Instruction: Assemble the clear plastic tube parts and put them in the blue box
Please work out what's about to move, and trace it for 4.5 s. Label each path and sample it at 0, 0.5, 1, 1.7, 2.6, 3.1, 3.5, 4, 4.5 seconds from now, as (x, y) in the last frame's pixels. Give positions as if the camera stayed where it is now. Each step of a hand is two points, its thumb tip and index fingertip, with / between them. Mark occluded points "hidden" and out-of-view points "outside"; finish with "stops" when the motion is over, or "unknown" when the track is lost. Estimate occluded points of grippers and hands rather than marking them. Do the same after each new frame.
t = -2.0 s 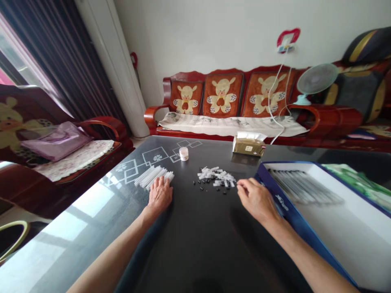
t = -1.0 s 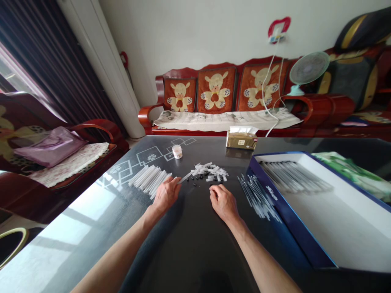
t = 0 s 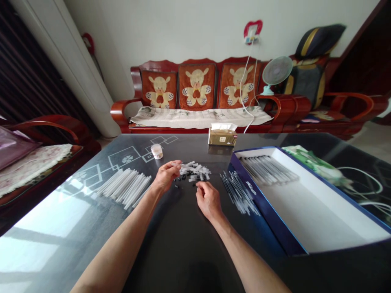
clear plastic pen barrel: (183, 166) hidden hidden hidden (191, 176) (180, 184) (175, 183) stops
thin ink refill: hidden hidden hidden (221, 166) (202, 174) (211, 177) (197, 173) (192, 174) hidden
left hand: (181, 166)/(180, 164) (194, 180)/(194, 178) (194, 182)/(194, 180) (193, 182)/(194, 181) (191, 179)/(192, 174) (195, 184)/(197, 178) (190, 179)/(189, 180) (187, 178)/(191, 170) (185, 177)/(187, 169)
right hand: (201, 189)/(195, 186) (201, 188)/(196, 186) (219, 175)/(217, 173) (217, 164)/(216, 166) (203, 167)/(200, 169) (196, 173)/(196, 173) (206, 164)/(205, 166) (197, 170)/(198, 170) (204, 184)/(199, 183)

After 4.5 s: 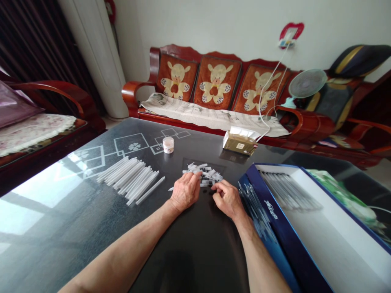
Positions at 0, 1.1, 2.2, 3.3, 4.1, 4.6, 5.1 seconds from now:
clear plastic pen barrel: (183, 185) (189, 183) (189, 182) (190, 183) (190, 184) (199, 171) (192, 170)
small black end plug: (214, 190) (207, 185) (207, 184) (207, 184) hidden hidden hidden
left hand: (199, 181)/(202, 173) (205, 185)/(206, 182) (205, 185)/(205, 184) (205, 186)/(205, 186) (205, 187)/(205, 187) (203, 181)/(203, 183) (195, 169)/(197, 173)
right hand: (218, 194)/(211, 191) (209, 185)/(208, 182) (209, 184)/(207, 185) (209, 185)/(207, 187) (210, 182)/(210, 193) (220, 178)/(214, 180) (211, 181)/(207, 185)

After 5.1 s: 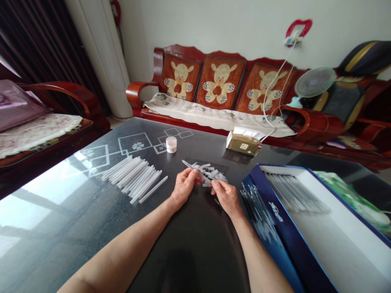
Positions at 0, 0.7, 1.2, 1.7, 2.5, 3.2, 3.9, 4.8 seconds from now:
clear plastic pen barrel: (195, 170) (190, 166) (192, 179) (200, 185) (200, 186) (200, 187) (200, 183) (217, 181)
clear plastic pen cap: hidden hidden (211, 186) (221, 180) (214, 181) (214, 181) (212, 180) (229, 183)
left hand: (198, 169)/(200, 173) (191, 168)/(195, 166) (202, 180)/(206, 171) (207, 186)/(211, 178) (210, 186)/(211, 188) (211, 184)/(206, 196) (207, 185)/(206, 185) (205, 185)/(207, 172)
right hand: (214, 181)/(210, 185) (205, 184)/(202, 184) (216, 183)/(214, 179) (229, 178)/(229, 175) (222, 178)/(221, 173) (220, 177)/(219, 174) (217, 177)/(218, 175) (234, 185)/(230, 184)

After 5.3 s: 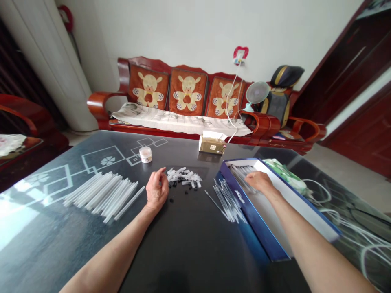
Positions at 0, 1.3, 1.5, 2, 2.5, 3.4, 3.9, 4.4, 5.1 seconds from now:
clear plastic pen barrel: (129, 203) (141, 184) (156, 198) hidden hidden hidden hidden (159, 188) (161, 190)
thin ink refill: (214, 202) (214, 202) (214, 202) (214, 202) hidden hidden (215, 189) (203, 179) (193, 177)
left hand: (164, 176)/(166, 170) (142, 193)/(147, 185) (150, 188)/(158, 184) (167, 189)/(165, 191) (172, 183)/(174, 177) (173, 185)/(174, 179) (174, 186)/(175, 180) (175, 186)/(177, 180) (178, 187)/(178, 184)
right hand: (248, 180)/(246, 182) (194, 202)/(190, 201) (195, 202)/(191, 202) (195, 202)/(190, 201) (207, 196)/(204, 190) (215, 193)/(215, 196) (215, 187)/(215, 190) (196, 177)/(195, 174) (185, 182)/(185, 180)

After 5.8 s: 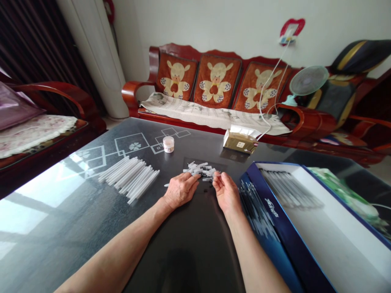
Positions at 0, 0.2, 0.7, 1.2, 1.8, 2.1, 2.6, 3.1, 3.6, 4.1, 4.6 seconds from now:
small black end plug: hidden hidden hidden (219, 180) (204, 179) (201, 180) stops
left hand: (198, 183)/(200, 177) (198, 184)/(202, 176) (192, 178)/(195, 172) (191, 177)/(194, 173) (194, 180)/(197, 174) (196, 183)/(199, 179) (197, 185)/(200, 181) stops
right hand: (222, 173)/(222, 174) (215, 175)/(214, 175) (227, 176)/(224, 172) (221, 181)/(217, 178) (206, 182)/(205, 178) (204, 181)/(203, 177) (202, 182)/(201, 178) (201, 182)/(200, 179) (202, 182)/(200, 182) stops

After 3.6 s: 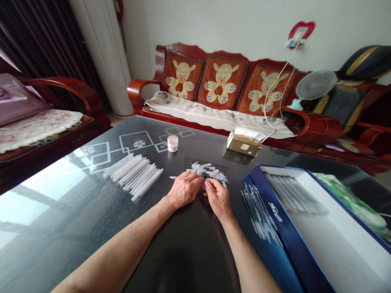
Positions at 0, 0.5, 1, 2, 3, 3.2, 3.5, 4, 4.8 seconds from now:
clear plastic pen barrel: (186, 180) (187, 180) (188, 181) (188, 181) (184, 164) (188, 164) (188, 165) (190, 169) (194, 182)
clear plastic pen cap: hidden hidden hidden hidden hidden hidden hidden (223, 184) (212, 178)
left hand: (202, 184)/(204, 182) (202, 185)/(204, 182) (202, 185)/(204, 183) (203, 187)/(205, 184) (188, 164)/(190, 162) (189, 164)/(193, 164) (190, 164)/(193, 164) (195, 170)/(197, 168) (201, 183)/(207, 174)
right hand: (206, 182)/(204, 182) (206, 184)/(205, 182) (207, 182)/(205, 183) (206, 182)/(204, 188) (194, 196)/(190, 192) (195, 195)/(190, 194) (212, 187)/(206, 181) (226, 184)/(224, 181) (217, 180)/(216, 176)

